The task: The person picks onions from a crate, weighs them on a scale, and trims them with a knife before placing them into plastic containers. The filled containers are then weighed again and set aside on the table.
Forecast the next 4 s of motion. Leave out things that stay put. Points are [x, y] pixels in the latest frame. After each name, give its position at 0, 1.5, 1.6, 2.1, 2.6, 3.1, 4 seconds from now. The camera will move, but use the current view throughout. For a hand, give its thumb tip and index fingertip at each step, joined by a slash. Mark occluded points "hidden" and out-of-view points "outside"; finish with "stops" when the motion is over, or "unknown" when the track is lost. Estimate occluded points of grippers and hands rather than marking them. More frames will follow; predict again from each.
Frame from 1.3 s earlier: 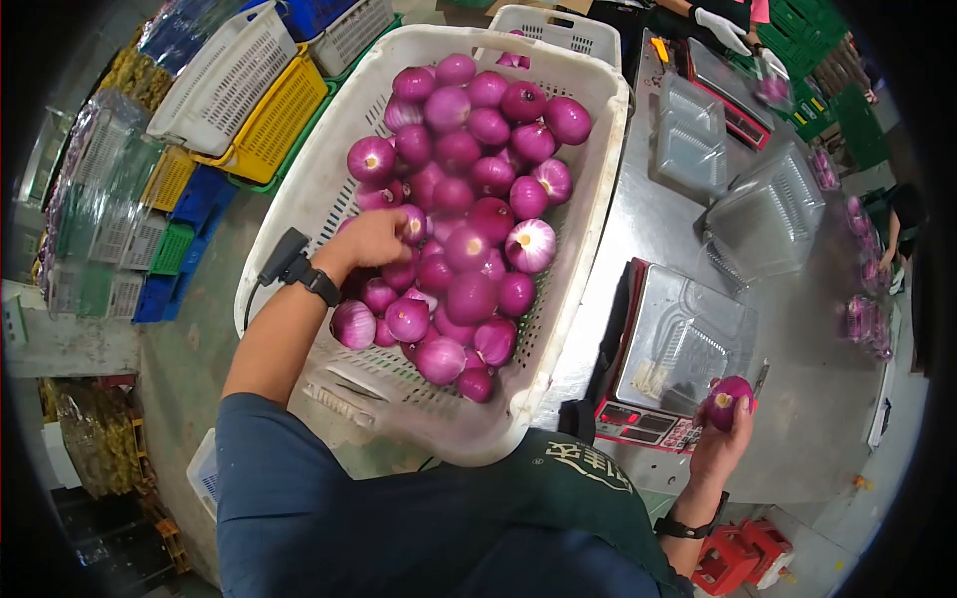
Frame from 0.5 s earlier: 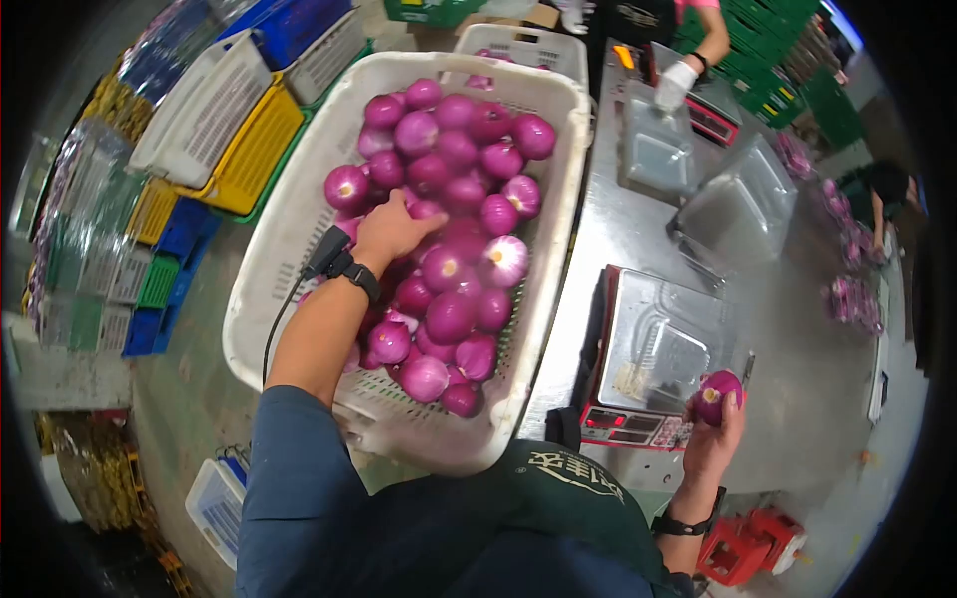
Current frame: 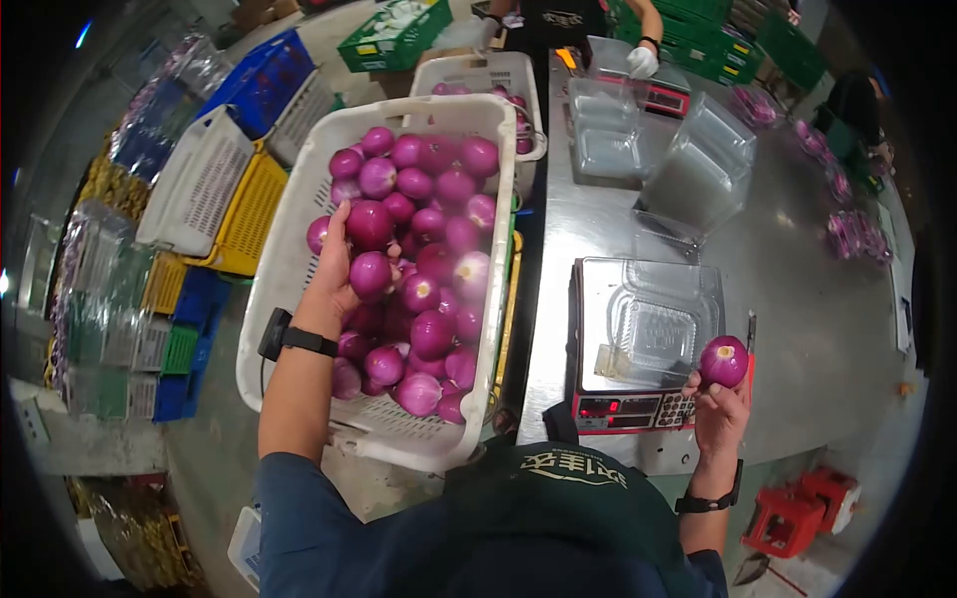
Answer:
small purple onion: [724, 362] [680, 355] [680, 355] [679, 358] [683, 357] [683, 357] [748, 379]
dark purple onion: [369, 224] [671, 324] [669, 322] [672, 322] [672, 322] [672, 322] [740, 340]
small purple onion: [371, 274] [657, 343] [651, 345] [650, 349] [645, 347] [645, 347] [721, 361]
clear plastic clamshell container: [658, 329] [658, 329] [658, 329] [658, 329] [658, 329] [668, 340] [743, 354]
left hand: [352, 207]/[393, 230] [679, 342]/[683, 318] [670, 343]/[672, 320] [669, 362]/[665, 323] [604, 357]/[586, 340] [629, 379]/[626, 371] [712, 380]/[704, 365]
right hand: [725, 376]/[728, 346] [721, 361]/[732, 344] [721, 357]/[733, 342] [712, 352]/[722, 337] [733, 274]/[727, 273] [723, 383]/[730, 326] [779, 366]/[763, 356]

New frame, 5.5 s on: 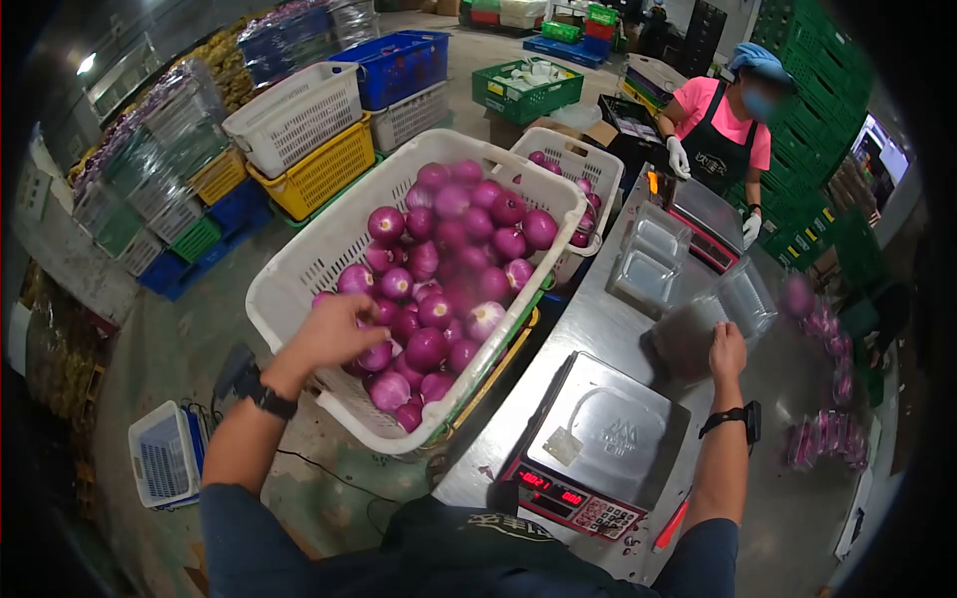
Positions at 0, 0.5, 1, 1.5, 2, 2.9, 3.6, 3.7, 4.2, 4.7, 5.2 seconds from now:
clear plastic clamshell container: [715, 318] [619, 430] [603, 431] stops
large dark purple onion: hidden [388, 219] [397, 217] [548, 363] [627, 458] [593, 433] [592, 434] [596, 433] [616, 453] [610, 451] [594, 449]
large light purple onion: hidden hidden hidden hidden hidden [512, 234] [495, 270] [506, 315] [616, 481] [672, 504] [621, 460]
left hand: [384, 337]/[375, 325] [390, 240]/[392, 209] [390, 207]/[403, 216] [519, 341]/[527, 375] [470, 236]/[467, 223] [514, 241]/[518, 234] [483, 260]/[508, 260] [498, 304]/[520, 295] [587, 465]/[588, 440] [609, 473]/[617, 425] [597, 472]/[607, 436]
right hand: [722, 320]/[720, 331] [628, 441]/[631, 438] [567, 435]/[581, 422] [509, 378]/[581, 346] [599, 460]/[654, 446] [571, 446]/[618, 426] [595, 449]/[623, 435] [577, 455]/[620, 426] [599, 514]/[638, 469] [656, 520]/[690, 488] [610, 479]/[645, 447]

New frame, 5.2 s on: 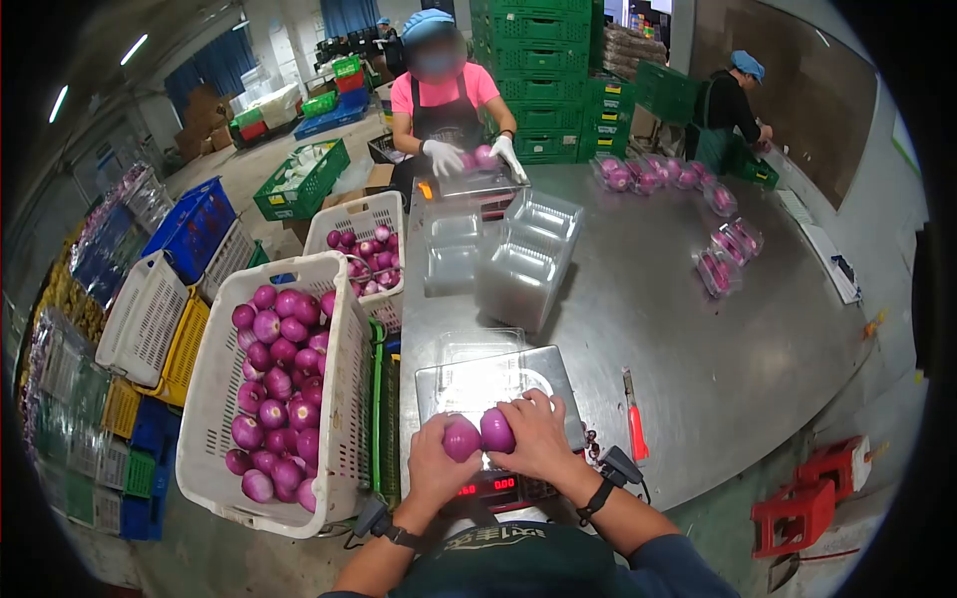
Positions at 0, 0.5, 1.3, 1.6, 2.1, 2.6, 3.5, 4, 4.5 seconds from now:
clear plastic clamshell container: [481, 407] [478, 413] [489, 434] [488, 433] [525, 436] [621, 407] [703, 289] stops
large dark purple onion: [459, 438] [455, 441] [470, 433] [469, 432] [508, 435] [610, 404] [698, 276] stops
large light purple onion: [498, 429] [498, 427] [505, 429] [504, 427] [544, 428] [644, 404] [713, 292] stops
left hand: [475, 453]/[455, 422] [436, 478]/[427, 464] [443, 477]/[436, 474] [438, 456]/[424, 444] [506, 446]/[478, 431] [500, 447]/[488, 429] [291, 474]/[288, 488] [292, 477]/[291, 491] [300, 482]/[298, 490]
right hand: [496, 451]/[502, 407] [517, 367]/[529, 344] [535, 462]/[540, 448] [553, 453]/[555, 447] [584, 446]/[589, 433] [660, 403]/[647, 403] [640, 313]/[646, 304] [507, 269]/[514, 274] [510, 262]/[520, 270]

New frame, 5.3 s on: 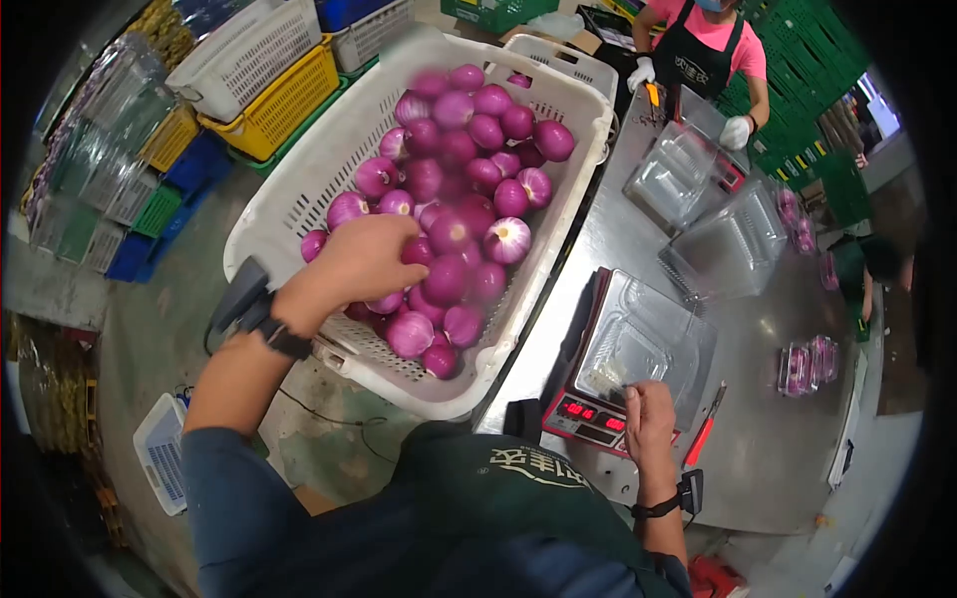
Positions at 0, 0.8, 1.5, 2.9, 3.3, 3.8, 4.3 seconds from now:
clear plastic clamshell container: [646, 347] [648, 346] [648, 346] [648, 346] [648, 346] [634, 363] [635, 364]
large dark purple onion: [411, 251] [542, 249] [691, 386] [671, 377] [667, 379] [667, 379] [692, 394]
large purple onion: hidden hidden [468, 229] [647, 369] [643, 368] [643, 368] [667, 379]
left hand: [410, 273]/[409, 250] [540, 221]/[540, 201] [476, 233]/[464, 219] [642, 384]/[652, 344] [601, 369]/[584, 341] [601, 382]/[596, 377] [634, 403]/[630, 379]
right hand: [633, 393]/[637, 393] [526, 291]/[572, 219] [694, 410]/[703, 371] [672, 397]/[702, 371] [713, 346]/[715, 339] [676, 429]/[698, 388] [688, 435]/[691, 418]

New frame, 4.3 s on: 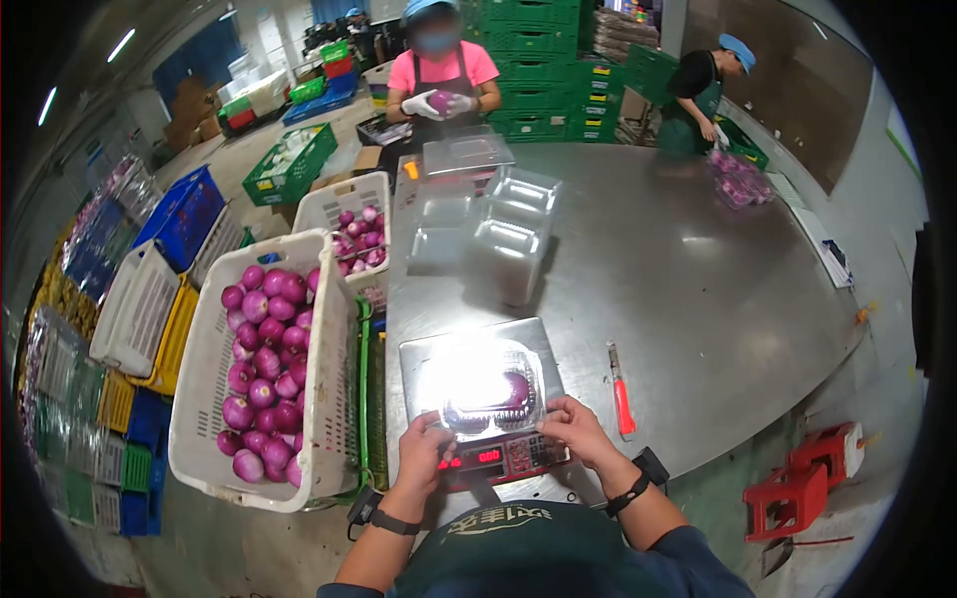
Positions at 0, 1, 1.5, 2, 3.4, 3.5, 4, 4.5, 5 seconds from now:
clear plastic clamshell container: [490, 395] [702, 222] stops
large dark purple onion: [511, 390] [714, 230] hidden hidden hidden hidden hidden hidden hidden
large purple onion: [470, 396] [707, 215] hidden hidden hidden hidden hidden hidden hidden
clear plastic clamshell container: hidden hidden [509, 221] [504, 234] [463, 382] stops
large magenta onion: hidden hidden hidden [241, 451] [311, 391] [348, 388] [447, 395] [468, 409] [548, 415]
pale purple onion with white end: hidden hidden hidden [293, 468] [293, 468] [293, 468] [294, 460] [264, 424] [443, 397]
left hand: [450, 433]/[444, 416] [287, 453]/[280, 447] [282, 463]/[275, 464] [242, 454]/[234, 447] [265, 408]/[267, 395] [268, 435]/[267, 415] [292, 473]/[293, 450] [245, 444]/[267, 385] [453, 425]/[443, 372]
right hand: [541, 423]/[549, 404] [646, 262]/[654, 261] [495, 256]/[498, 253] [507, 221]/[514, 232] [290, 396]/[311, 361] [334, 388]/[354, 360] [423, 415]/[449, 364] [454, 427]/[461, 374] [544, 439]/[548, 384]

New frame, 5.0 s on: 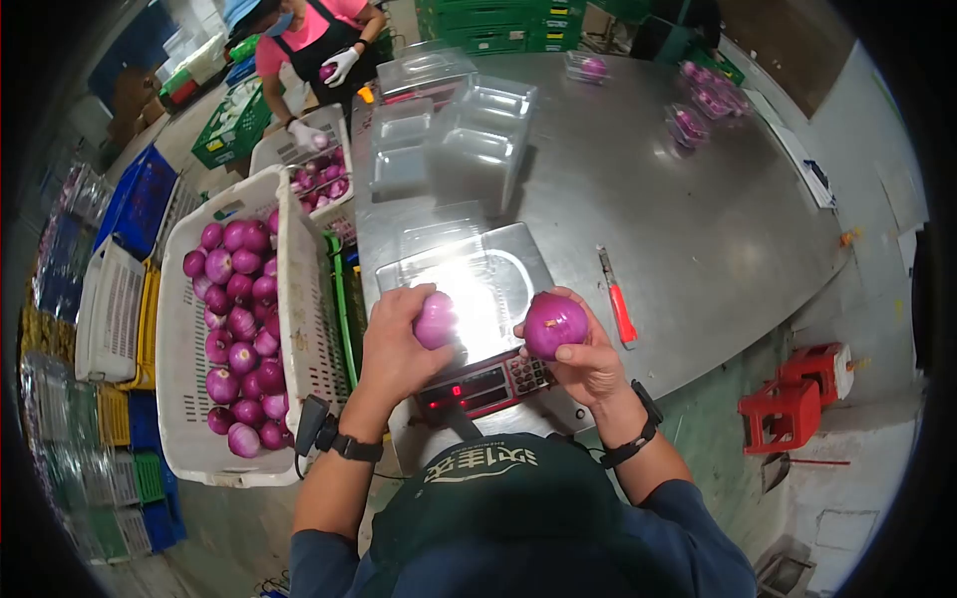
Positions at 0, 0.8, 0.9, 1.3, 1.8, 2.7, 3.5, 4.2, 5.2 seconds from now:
clear plastic clamshell container: [453, 296] [453, 296] [453, 296] [453, 296] [453, 296] [453, 296] [451, 304] [454, 322] [652, 184]
large magenta onion: [555, 326] [547, 339] [544, 339] [573, 308] [562, 311] [469, 302] [473, 301] [479, 307] [665, 193]
pale purple onion with white end: [434, 320] [428, 323] [428, 323] [428, 323] [428, 323] [429, 331] [430, 329] [434, 330] [644, 175]
left hand: [449, 350]/[430, 291] [538, 358]/[541, 345] [514, 370]/[513, 363] [406, 524]/[395, 519] [408, 428]/[378, 401] [428, 350]/[404, 333] [404, 493]/[389, 484] [411, 363]/[405, 362] [363, 348]/[356, 344]
right hand: [558, 352]/[552, 290] [561, 364]/[546, 304] [558, 363]/[544, 302] [581, 321]/[561, 281] [565, 318]/[551, 288] [477, 323]/[479, 286] [474, 252]/[491, 219] [516, 347]/[517, 324] [666, 194]/[662, 202]

